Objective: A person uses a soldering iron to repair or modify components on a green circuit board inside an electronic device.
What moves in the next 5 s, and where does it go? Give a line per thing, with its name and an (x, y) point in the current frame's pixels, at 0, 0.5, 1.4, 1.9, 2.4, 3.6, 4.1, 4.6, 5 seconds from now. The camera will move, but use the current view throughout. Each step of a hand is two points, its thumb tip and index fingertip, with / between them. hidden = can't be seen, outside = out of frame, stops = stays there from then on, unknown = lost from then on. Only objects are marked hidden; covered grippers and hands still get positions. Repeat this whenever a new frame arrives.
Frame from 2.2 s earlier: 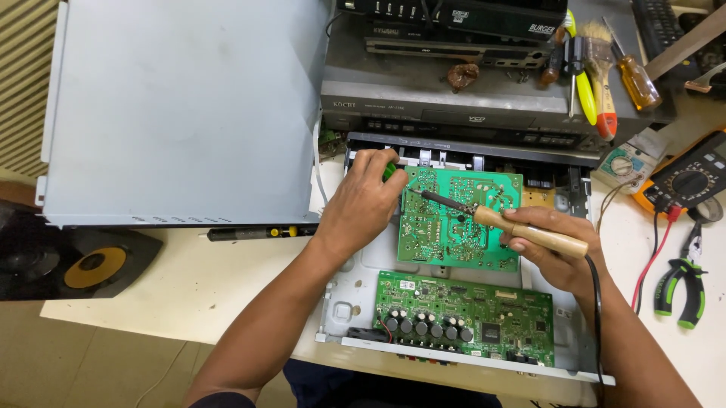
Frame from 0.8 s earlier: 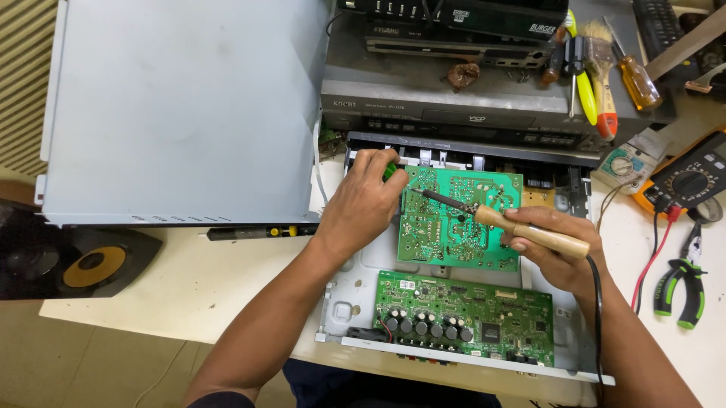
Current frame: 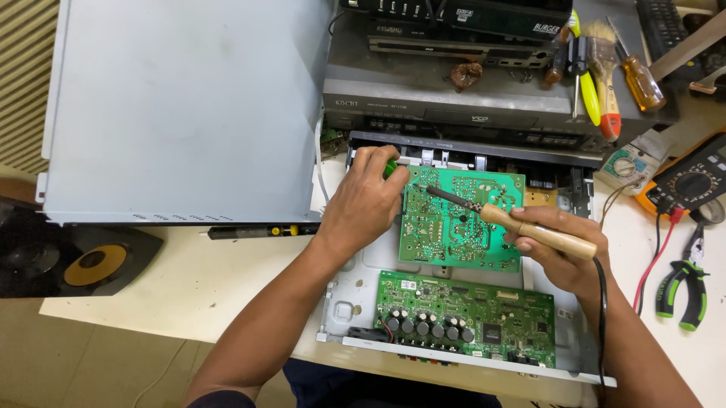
wooden-handled soldering iron: (506, 221) (501, 221) (501, 221) (504, 220) (497, 222) (499, 223) (497, 223) (513, 219) (558, 202)
right hand: (519, 243)/(518, 216) (517, 244)/(512, 216) (515, 243)/(512, 215) (518, 242)/(516, 214) (511, 245)/(507, 216) (512, 246)/(510, 217) (512, 246)/(508, 218) (528, 241)/(526, 212) (584, 226)/(581, 201)

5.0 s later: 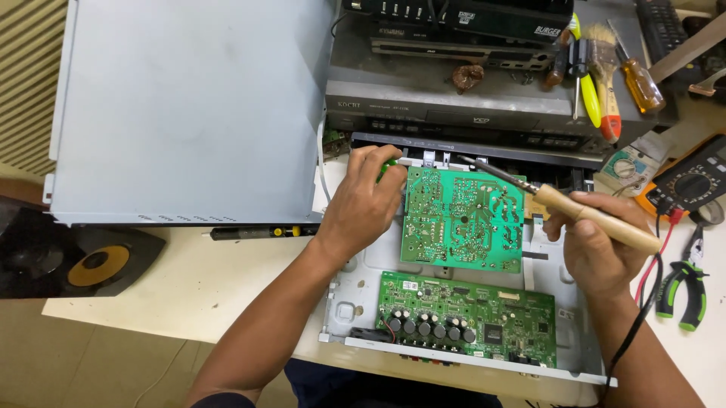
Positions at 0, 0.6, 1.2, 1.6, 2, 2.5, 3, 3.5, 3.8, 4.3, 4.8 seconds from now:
wooden-handled soldering iron: (558, 203) (586, 197) (587, 196) (586, 196) (585, 195) (582, 197) (579, 200) stops
green solder wire tube: (386, 168) (381, 158) hidden hidden hidden (362, 174) (365, 185) (372, 191) (381, 195) (398, 178) (417, 159)
left hand: (397, 179)/(399, 175) (383, 176)/(387, 182) (365, 164)/(372, 168) (367, 162)/(374, 167) (365, 163)/(367, 173) (376, 170)/(379, 174) (388, 174)/(384, 180) (391, 179)/(387, 190) (399, 187)/(394, 194) (453, 172)/(445, 174) (434, 181)/(440, 175)
right hand: (584, 227)/(581, 202) (619, 216)/(608, 195) (619, 210)/(604, 192) (616, 211)/(600, 192) (615, 211)/(599, 192) (613, 211)/(597, 192) (610, 213)/(597, 190) (611, 215)/(594, 192) (610, 215)/(594, 193) (609, 211)/(591, 193) (605, 214)/(589, 197)

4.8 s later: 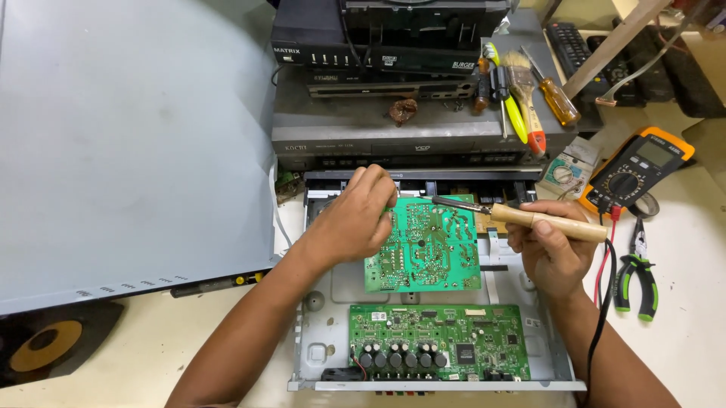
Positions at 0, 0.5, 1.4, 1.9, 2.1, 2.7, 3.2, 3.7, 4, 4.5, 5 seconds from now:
green solder wire tube: (359, 195) (374, 174) (375, 177) hidden hidden hidden hidden hidden hidden hidden hidden
left hand: (382, 212)/(387, 206) (398, 198)/(395, 210) (392, 195)/(390, 193) (388, 202)/(388, 199) (386, 194)/(391, 193) (396, 197)/(393, 197) stops

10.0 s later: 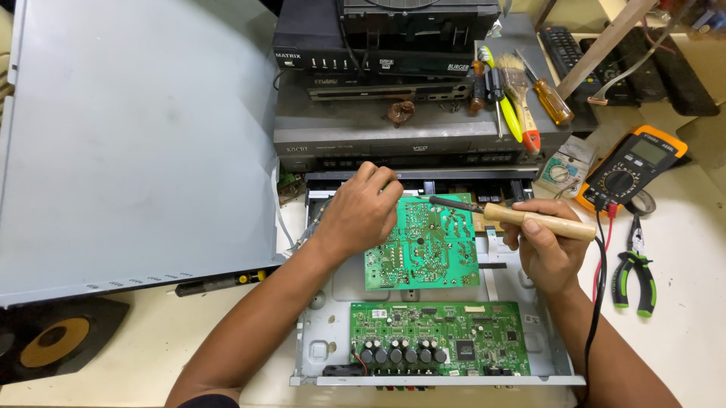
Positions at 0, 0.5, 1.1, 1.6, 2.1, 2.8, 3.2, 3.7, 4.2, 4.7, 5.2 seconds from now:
wooden-handled soldering iron: (505, 215) (507, 219) (506, 222) (505, 222) (503, 223) stops
right hand: (528, 223)/(515, 208) (530, 228)/(520, 213) (531, 230)/(520, 214) (530, 230)/(517, 215) (528, 230)/(517, 215) (523, 234)/(515, 218) (522, 239)/(516, 221) (521, 242)/(514, 222) (522, 233)/(515, 221) stops

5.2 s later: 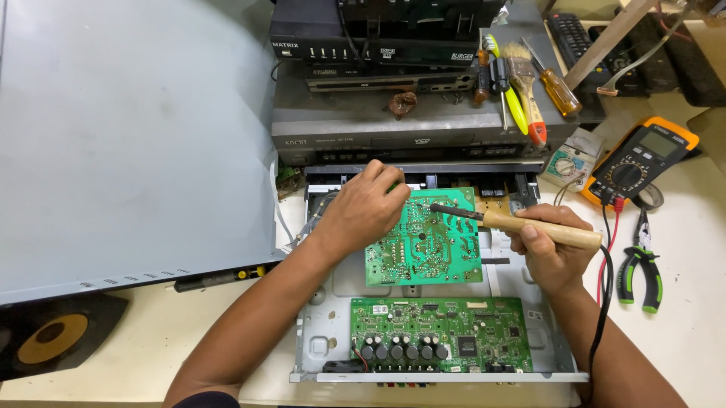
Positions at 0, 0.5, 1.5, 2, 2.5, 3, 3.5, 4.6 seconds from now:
wooden-handled soldering iron: (506, 223) (513, 218) (490, 128) (483, 124) stops
left hand: (400, 194)/(397, 193) (396, 197)/(396, 194) (381, 106)/(385, 100) (382, 102)/(388, 99) (392, 98)/(396, 101) stops
right hand: (528, 225)/(522, 216) (535, 221)/(530, 213) (510, 129)/(508, 122) (501, 125)/(499, 120) stops

